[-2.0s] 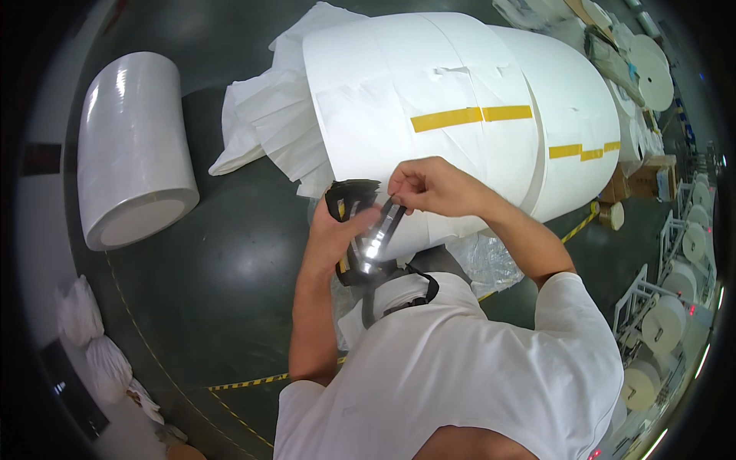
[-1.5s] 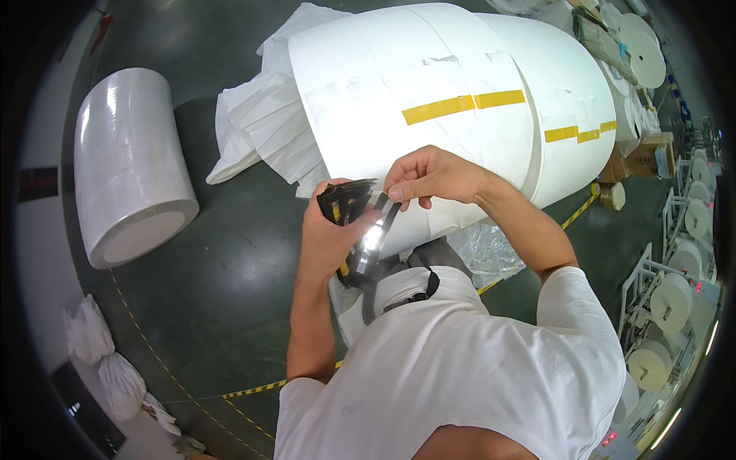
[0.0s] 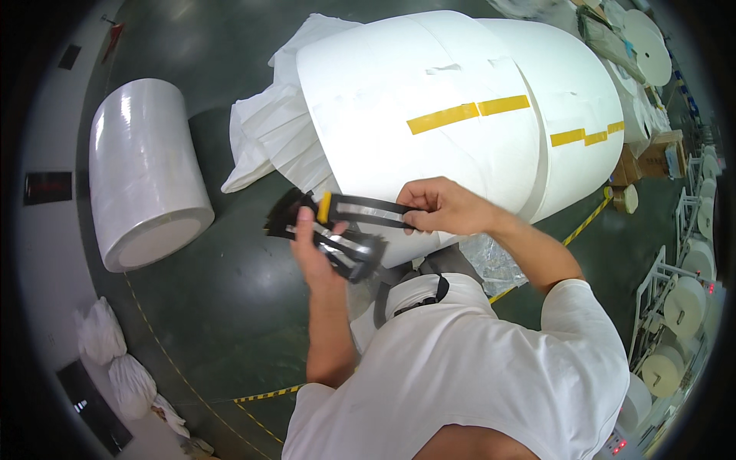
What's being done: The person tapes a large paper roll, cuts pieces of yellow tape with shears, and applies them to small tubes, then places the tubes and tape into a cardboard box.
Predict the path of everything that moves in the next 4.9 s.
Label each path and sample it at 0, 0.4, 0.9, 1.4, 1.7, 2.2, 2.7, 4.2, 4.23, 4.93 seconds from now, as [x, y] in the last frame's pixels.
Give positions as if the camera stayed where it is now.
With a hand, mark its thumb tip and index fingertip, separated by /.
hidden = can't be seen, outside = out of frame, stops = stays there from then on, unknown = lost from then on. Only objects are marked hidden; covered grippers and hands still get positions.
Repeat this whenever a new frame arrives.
bundle of black-backed tape strips: [324, 238] [359, 225] [358, 223] [359, 221] [361, 222] [359, 213] [330, 201] [317, 154] [317, 154] [340, 127]
black-backed yellow tape strip: [368, 212] [375, 248] [380, 248] [380, 248] [378, 244] [368, 225] [380, 169] [368, 140] stops
left hand: [301, 207]/[308, 205] [390, 232]/[369, 199] [393, 227]/[360, 190] [391, 226]/[364, 198] [388, 227]/[366, 193] [380, 206]/[372, 191] [337, 175]/[332, 171] [336, 147]/[312, 137] [336, 147]/[312, 137] [357, 136]/[315, 114]
right hand: [406, 224]/[398, 221] [407, 212]/[401, 198] [399, 209]/[400, 205] [396, 212]/[397, 202] [400, 200]/[396, 204] [408, 185]/[396, 177] [405, 149]/[404, 146] [399, 129]/[409, 118] [399, 129]/[409, 118] [382, 172]/[372, 138]

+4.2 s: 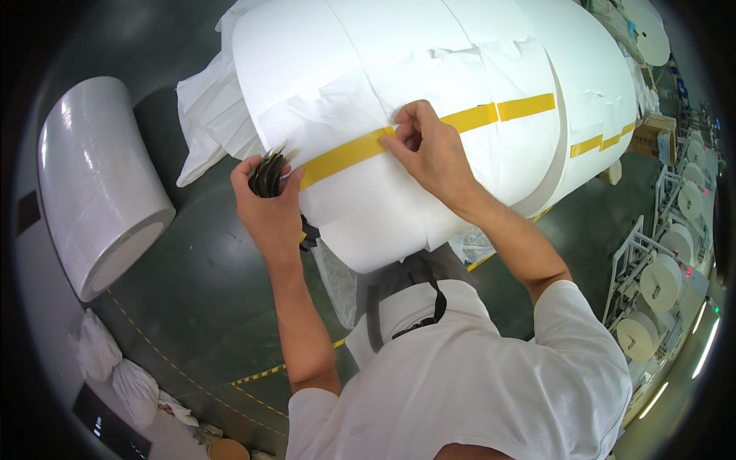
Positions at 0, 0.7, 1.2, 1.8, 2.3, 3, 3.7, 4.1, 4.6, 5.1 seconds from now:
bundle of black-backed tape strips: [274, 184] [302, 150] [244, 208] [279, 321] [313, 306] [334, 270] [565, 326] [624, 330] [655, 283] [667, 274]
black-backed yellow tape strip: [343, 155] [343, 155] [322, 165] [336, 150] [336, 150] [336, 150] [336, 150] [336, 150] hidden hidden
left hand: [298, 170]/[263, 160] [326, 154]/[262, 132] [278, 184]/[225, 178] [300, 292]/[275, 281] [337, 271]/[313, 258] [346, 238]/[317, 221] [548, 273]/[545, 276] [618, 298]/[614, 299] [645, 257]/[643, 258] [658, 262]/[656, 261]
right hand: [387, 141]/[402, 124] [365, 202]/[349, 160] [355, 162]/[343, 123] [317, 125]/[327, 105] [323, 78]/[332, 56] [305, 94]/[317, 76] [561, 293]/[557, 271] [595, 326]/[603, 315] [638, 280]/[639, 273] [655, 275]/[651, 273]

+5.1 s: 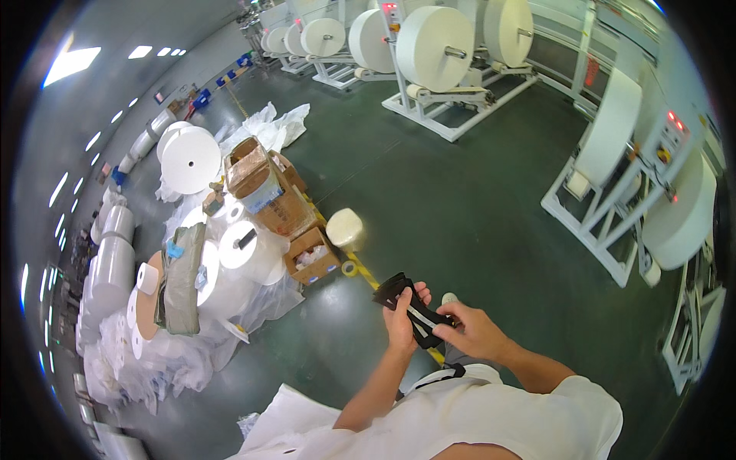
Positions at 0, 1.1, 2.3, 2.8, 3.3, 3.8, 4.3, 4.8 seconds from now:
bundle of black-backed tape strips: [412, 310] [315, 121] [230, 186] [228, 172] stops
red-handled shears: hidden hidden [239, 136] [247, 152] [233, 126] [231, 112] [237, 116] [250, 123]
yellow tape roll: hidden hidden [249, 138] [249, 138] [255, 149] [234, 116] [244, 118] [262, 127]
left hand: [407, 289]/[410, 286] [322, 119]/[315, 132] [237, 187]/[230, 189] [240, 143]/[235, 145] [258, 147]/[255, 154] [240, 115]/[232, 122] [249, 114]/[241, 119] [268, 129]/[260, 132]
right hand: [436, 332]/[440, 315] [322, 127]/[328, 123] [257, 132]/[257, 133] [249, 156]/[249, 156] [241, 127]/[239, 128] [241, 114]/[233, 121] [246, 118]/[240, 128] [260, 127]/[254, 133]

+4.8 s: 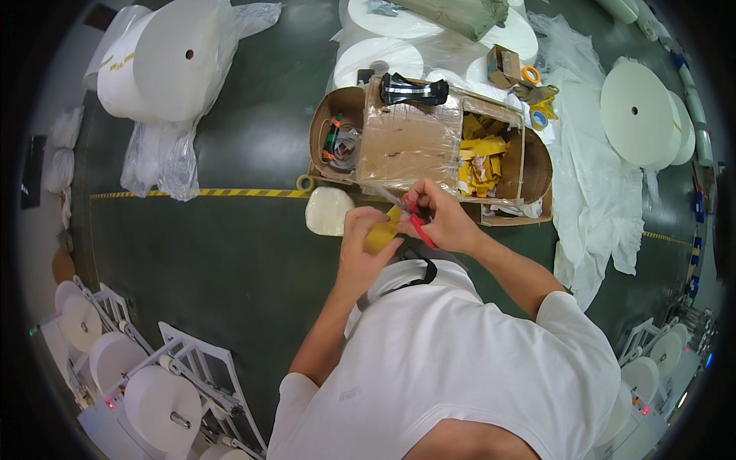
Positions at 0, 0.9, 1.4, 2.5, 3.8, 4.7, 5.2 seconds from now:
red-handled shears: [409, 215] [380, 167] [397, 239] [384, 172] [414, 245] [435, 195] [423, 246]
yellow tape roll: [382, 233] [366, 234] [364, 258] [383, 223] [377, 264] [392, 250] [392, 261]
left hand: [394, 242]/[384, 218] [377, 233]/[355, 219] [374, 258]/[360, 249] [397, 223]/[377, 209] [388, 268]/[375, 255] [403, 252]/[387, 239] [402, 265]/[391, 255]
right hand: [400, 230]/[412, 204] [382, 181]/[395, 164] [392, 253]/[411, 237] [385, 186]/[391, 168] [412, 260]/[426, 249] [421, 209]/[436, 195] [420, 263]/[439, 247]

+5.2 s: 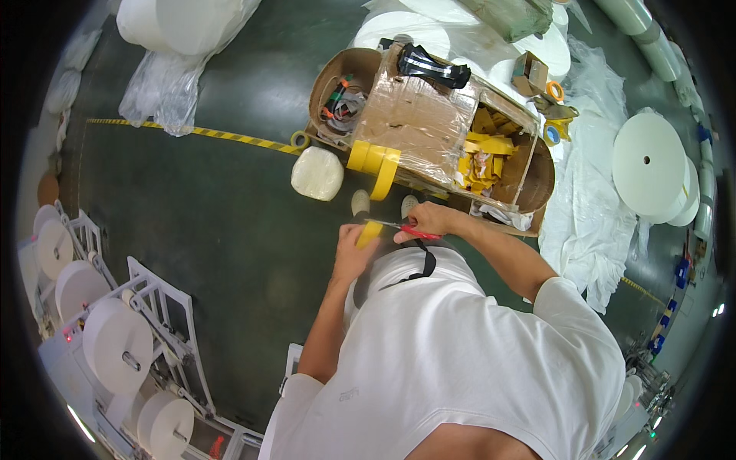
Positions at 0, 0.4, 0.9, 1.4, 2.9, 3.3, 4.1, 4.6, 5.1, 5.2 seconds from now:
red-handled shears: [405, 228] [403, 194] [415, 138] [416, 234] [434, 245] [433, 247] [453, 166] [431, 243] [439, 219] [456, 193]
yellow tape roll: [368, 236] [387, 218] [389, 212] [377, 241] [388, 245] [387, 251] [406, 232] [399, 246] [420, 240] [427, 230]
left hand: [378, 242]/[369, 230] [399, 227]/[388, 207] [402, 216]/[386, 197] [388, 245]/[378, 231] [399, 251]/[388, 235] [396, 262]/[390, 245] [418, 239]/[405, 216] [407, 255]/[400, 240] [430, 251]/[424, 229] [438, 238]/[426, 214]
right hand: [397, 245]/[420, 234] [398, 213]/[404, 190] [413, 152]/[429, 142] [407, 247]/[434, 243] [424, 258]/[447, 243] [423, 260]/[439, 249] [445, 180]/[464, 169] [421, 258]/[445, 248] [430, 237]/[441, 219] [444, 205]/[458, 188]

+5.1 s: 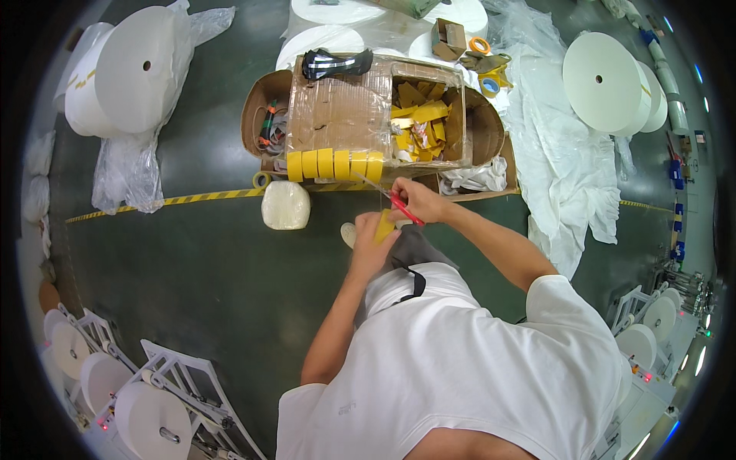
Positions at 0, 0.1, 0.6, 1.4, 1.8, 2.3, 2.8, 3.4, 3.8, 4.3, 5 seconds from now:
red-handled shears: [393, 199] [401, 169] [429, 168] [412, 212] [404, 145] [443, 225] [439, 224] [425, 214] [411, 145] [466, 216] [434, 200]
yellow tape roll: [383, 227] [387, 215] [382, 234] [392, 238] [402, 208] [397, 241] [402, 244] [419, 234] [414, 206] [413, 241] [427, 225]
left hand: [396, 234]/[383, 215] [400, 218]/[381, 200] [394, 237]/[376, 224] [404, 247]/[393, 233] [417, 209]/[395, 191] [407, 243]/[395, 233] [412, 251]/[402, 238] [432, 239]/[423, 223] [425, 206]/[406, 194] [420, 242]/[409, 233] [440, 230]/[426, 216]
right hand: [389, 220]/[396, 199] [393, 184]/[402, 164] [420, 182]/[438, 167] [413, 237]/[412, 218] [405, 164]/[412, 142] [439, 239]/[456, 225] [439, 243]/[440, 224] [433, 234]/[430, 209] [416, 157]/[420, 138] [461, 230]/[479, 220] [436, 224]/[440, 200]

